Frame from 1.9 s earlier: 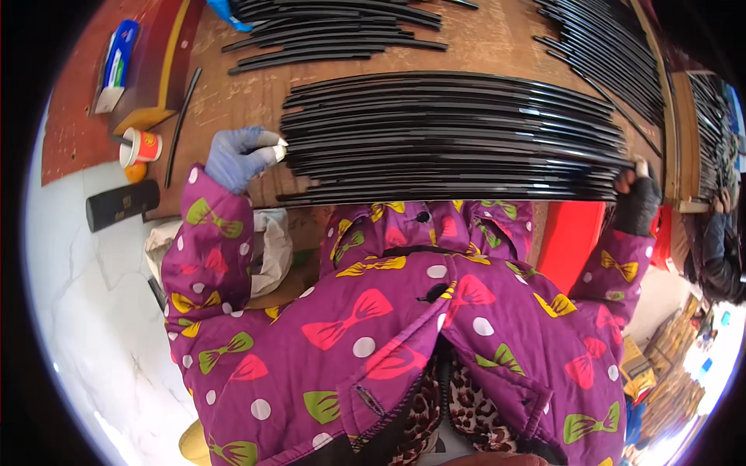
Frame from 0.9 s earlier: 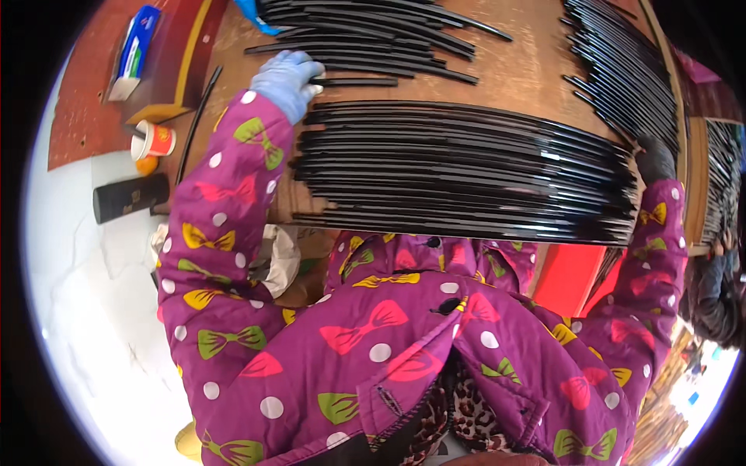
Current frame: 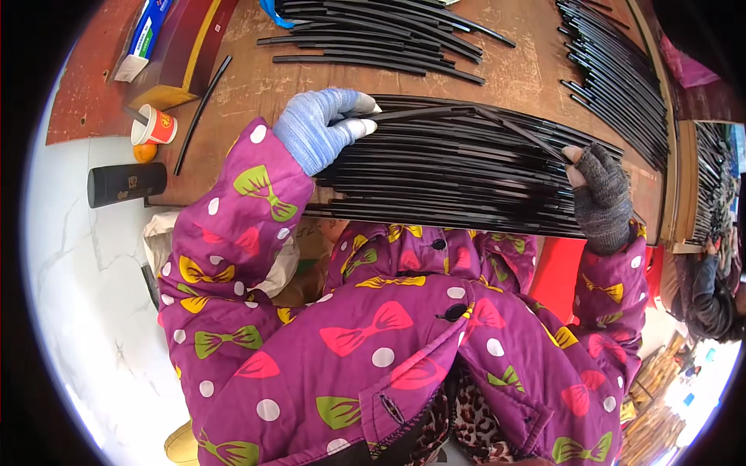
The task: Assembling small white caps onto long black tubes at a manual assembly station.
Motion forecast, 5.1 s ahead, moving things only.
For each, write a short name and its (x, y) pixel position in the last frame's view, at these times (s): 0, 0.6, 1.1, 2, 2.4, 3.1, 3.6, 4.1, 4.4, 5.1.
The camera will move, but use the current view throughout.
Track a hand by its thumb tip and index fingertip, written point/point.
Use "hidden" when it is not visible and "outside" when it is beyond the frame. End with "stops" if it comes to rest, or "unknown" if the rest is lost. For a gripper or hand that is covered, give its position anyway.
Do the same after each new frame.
curved black tube: (385, 115) (417, 130) (415, 139) (420, 130) (387, 123) (399, 152) (395, 151) (399, 132) hidden hidden
thin black tube: (548, 148) (519, 146) (556, 159) (497, 152) (531, 148) (560, 175) (574, 181) (570, 175) hidden hidden
curved black tube: (350, 61) (350, 61) (350, 61) (350, 61) (350, 61) (350, 61) (350, 61) (350, 61) (350, 61) (364, 71)
left hand: (367, 125)/(373, 107) (400, 137)/(405, 120) (392, 143)/(397, 128) (406, 135)/(410, 115) (350, 127)/(345, 116) (326, 153)/(335, 147) (302, 151)/(307, 145) (323, 139)/(324, 131) (320, 115)/(323, 108) (336, 78)/(339, 67)
right hand: (577, 170)/(575, 148) (534, 163)/(526, 139) (628, 179)/(621, 167) (572, 153)/(557, 144) (606, 162)/(592, 155) (632, 186)/(621, 182) (649, 202)/(641, 195) (648, 197)/(643, 189) (646, 192)/(645, 190) (620, 120)/(622, 116)

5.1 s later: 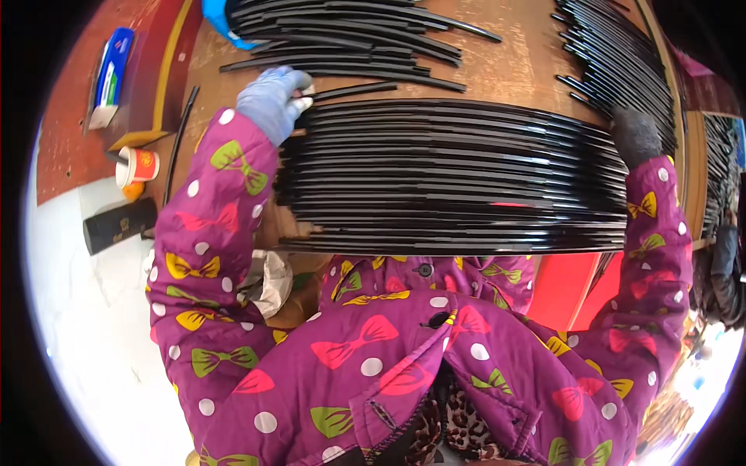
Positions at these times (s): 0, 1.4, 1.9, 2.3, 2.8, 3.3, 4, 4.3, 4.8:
curved black tube: (330, 93) (370, 124) (367, 146) (380, 158) (389, 163) (386, 164) (403, 180) (383, 167) (374, 172)
thin black tube: hidden (517, 137) (519, 150) (528, 162) (514, 169) (566, 168) (491, 190) (509, 178) (546, 178)
left hand: (303, 102)/(305, 89) (332, 133)/(335, 114) (325, 153)/(335, 138) (346, 169)/(344, 143) (351, 170)/(351, 147) (341, 171)/(343, 150) (375, 187)/(377, 166) (345, 174)/(346, 151) (315, 172)/(319, 160)
right hand: (617, 122)/(619, 117) (546, 153)/(532, 131) (549, 169)/(537, 150) (556, 181)/(553, 167) (545, 190)/(534, 168) (651, 181)/(646, 161) (546, 200)/(528, 180) (583, 192)/(566, 179) (622, 198)/(605, 185)

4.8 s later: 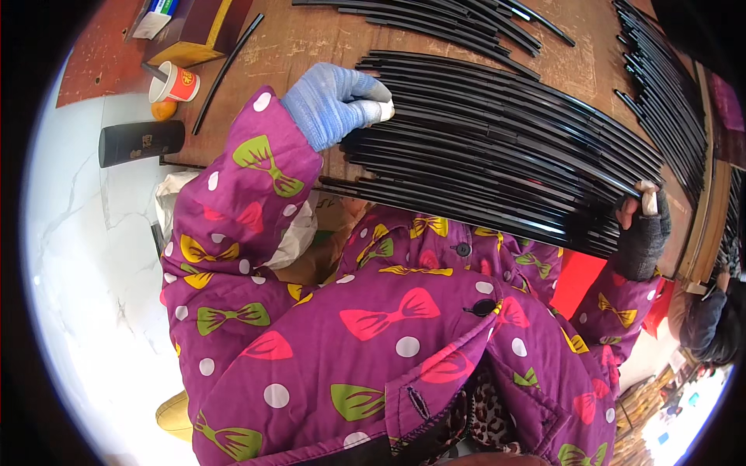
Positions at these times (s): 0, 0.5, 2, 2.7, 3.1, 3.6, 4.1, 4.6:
curved black tube: (449, 121) (469, 125) hidden hidden hidden hidden hidden hidden
curved black tube: hidden hidden (454, 43) (458, 66) (470, 84) (485, 87) (483, 101) (475, 104)
thin black tube: hidden hidden hidden (626, 135) (597, 141) (606, 145) (595, 155) (614, 162)
black tube: hidden hidden hidden outside (353, 27) (313, 60) stops
left hand: (384, 112)/(386, 104) (394, 122)/(404, 106) (405, 34)/(415, 17) (386, 66)/(394, 48) (403, 78)/(410, 64) (412, 79)/(418, 63) (413, 93)/(425, 79) (396, 97)/(405, 80)
right hand: (655, 194)/(640, 182) (652, 194)/(639, 186) (672, 159)/(678, 157) (635, 156)/(640, 140) (605, 158)/(606, 138) (618, 158)/(618, 141) (609, 165)/(607, 150) (687, 187)/(681, 172)

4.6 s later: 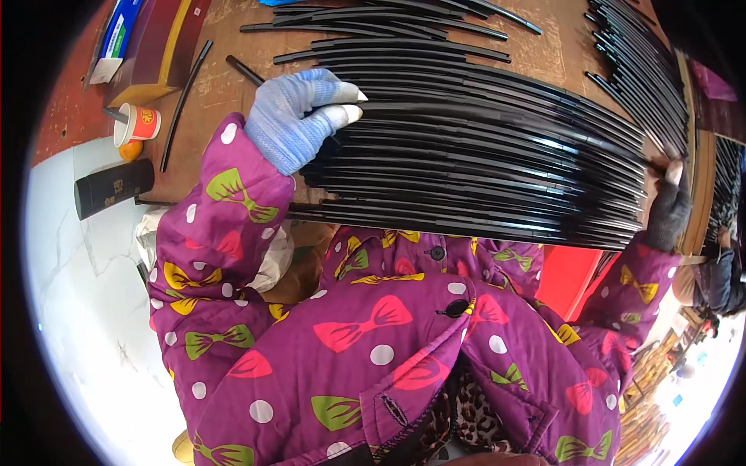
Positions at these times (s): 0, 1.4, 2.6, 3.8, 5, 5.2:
curved black tube: (431, 108) (428, 127) (449, 129) (430, 122) hidden hidden
thin black tube: (594, 143) (568, 154) (561, 153) (585, 156) hidden hidden
left hand: (352, 114)/(359, 95) (342, 126)/(345, 119) (350, 133)/(356, 119) (322, 118)/(327, 112) (334, 49)/(338, 39) (358, 45)/(359, 22)
right hand: (674, 160)/(668, 145) (640, 171)/(626, 160) (625, 163)/(613, 159) (661, 183)/(645, 167) (648, 134)/(653, 130) (638, 114)/(643, 111)

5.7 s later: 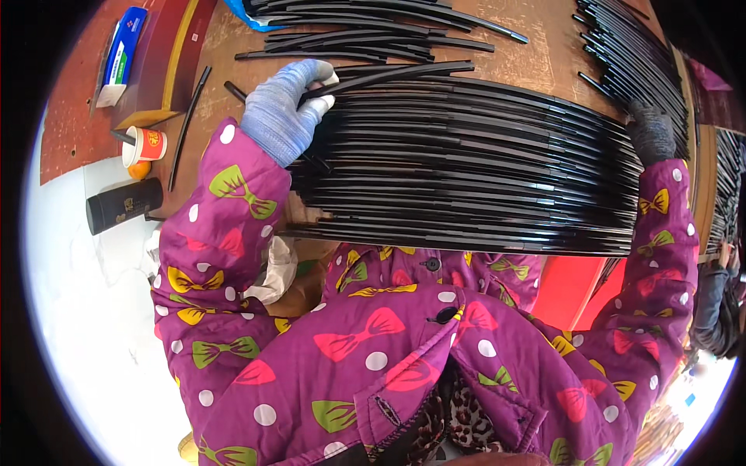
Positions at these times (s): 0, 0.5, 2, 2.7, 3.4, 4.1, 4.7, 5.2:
curved black tube: (385, 76) (399, 91) (413, 134) (409, 130) (406, 132) (399, 133) hidden hidden
thin black tube: hidden (563, 122) (572, 156) (561, 157) (563, 159) (583, 166) hidden hidden
curved black tube: hidden (360, 72) (360, 72) (360, 72) (360, 72) (360, 72) (360, 72) (373, 82)
left hand: (323, 98)/(327, 75) (333, 114)/(334, 90) (364, 145)/(373, 126) (349, 135)/(354, 119) (353, 138)/(354, 120) (309, 126)/(313, 125) (307, 115)/(307, 109) (327, 95)/(331, 71)
right hand: (635, 120)/(635, 108) (599, 149)/(596, 129) (647, 167)/(633, 158) (625, 168)/(610, 160) (634, 177)/(618, 166) (663, 191)/(654, 184) (656, 155)/(662, 143) (639, 119)/(637, 101)

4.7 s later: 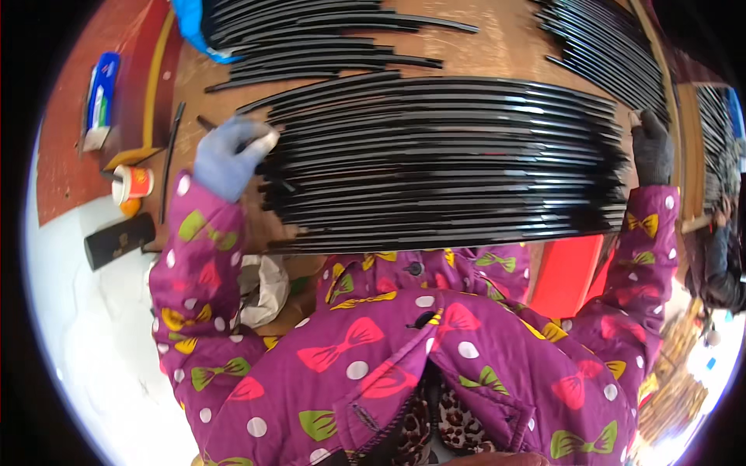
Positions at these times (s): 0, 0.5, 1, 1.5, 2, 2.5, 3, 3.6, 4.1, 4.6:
curved black tube: (317, 86) (330, 93) (357, 112) (369, 121) (375, 124) (366, 137) (379, 148) (376, 153) (373, 144) (360, 148)
thin black tube: hidden hidden (521, 112) (514, 118) (511, 122) (512, 130) (556, 140) (523, 145) (513, 144) (533, 144)
left hand: (266, 137)/(266, 131) (286, 113)/(287, 88) (305, 140)/(303, 116) (313, 146)/(313, 125) (309, 152)/(317, 127) (301, 156)/(307, 139) (314, 167)/(315, 147) (308, 168)/(310, 149) (316, 159)/(315, 143) (296, 162)/(301, 151)
right hand: (639, 123)/(644, 109) (615, 88)/(611, 70) (531, 122)/(527, 104) (516, 128)/(511, 109) (516, 130)/(512, 111) (620, 95)/(622, 75) (645, 142)/(636, 123) (601, 145)/(588, 133) (588, 145)/(573, 139) (608, 152)/(592, 140)

